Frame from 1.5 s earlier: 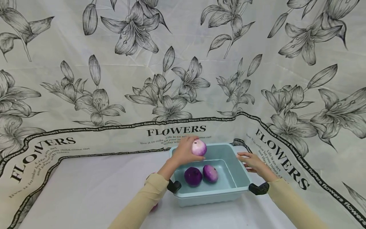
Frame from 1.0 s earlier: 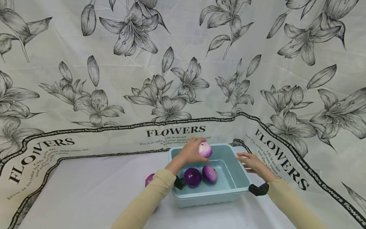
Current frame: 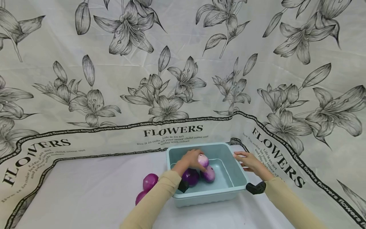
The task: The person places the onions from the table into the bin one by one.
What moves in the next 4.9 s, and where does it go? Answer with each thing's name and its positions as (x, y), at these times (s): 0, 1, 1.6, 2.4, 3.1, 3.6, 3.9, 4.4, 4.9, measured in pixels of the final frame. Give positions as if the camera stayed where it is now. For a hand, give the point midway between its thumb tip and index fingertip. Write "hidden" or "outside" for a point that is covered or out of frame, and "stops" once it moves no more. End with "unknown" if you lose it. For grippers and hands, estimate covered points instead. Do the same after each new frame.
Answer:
left hand: (210, 162) (205, 160) (200, 151) (175, 149) (158, 168) (155, 182) (155, 188) (156, 195) (158, 199)

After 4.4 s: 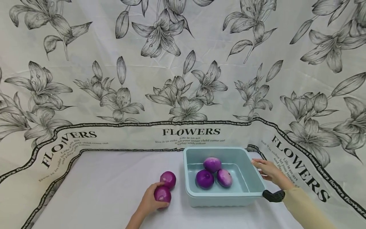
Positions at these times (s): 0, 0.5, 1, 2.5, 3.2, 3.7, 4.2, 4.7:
red onion: (162, 195) (165, 196) (165, 196) (173, 187) (181, 171) (192, 171) (202, 160) (209, 153)
left hand: (172, 192) (174, 196) (174, 196) (181, 184) (189, 169) (200, 169) (210, 159) (216, 153)

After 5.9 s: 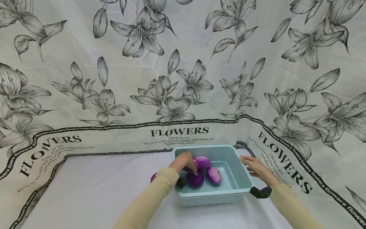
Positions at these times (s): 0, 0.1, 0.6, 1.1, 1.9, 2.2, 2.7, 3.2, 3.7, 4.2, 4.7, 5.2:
red onion: (192, 166) (191, 166) (188, 169) (189, 177) stops
red onion: (154, 177) (154, 177) (154, 177) (154, 177) (154, 177) (154, 177) (154, 177) (156, 181) (158, 181) stops
left hand: (198, 166) (198, 166) (197, 164) (196, 154) (173, 154) (167, 160) (166, 173) (168, 178) (170, 180) (171, 181) (170, 180) (170, 177)

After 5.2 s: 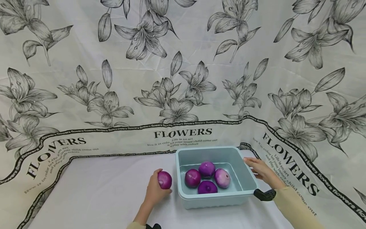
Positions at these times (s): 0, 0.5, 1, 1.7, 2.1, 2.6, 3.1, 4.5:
red onion: (164, 180) (161, 169) (168, 162) (194, 158) (207, 154) (213, 155) (215, 159) (222, 187)
left hand: (173, 178) (169, 166) (177, 160) (203, 156) (215, 153) (221, 156) (221, 161) (211, 165)

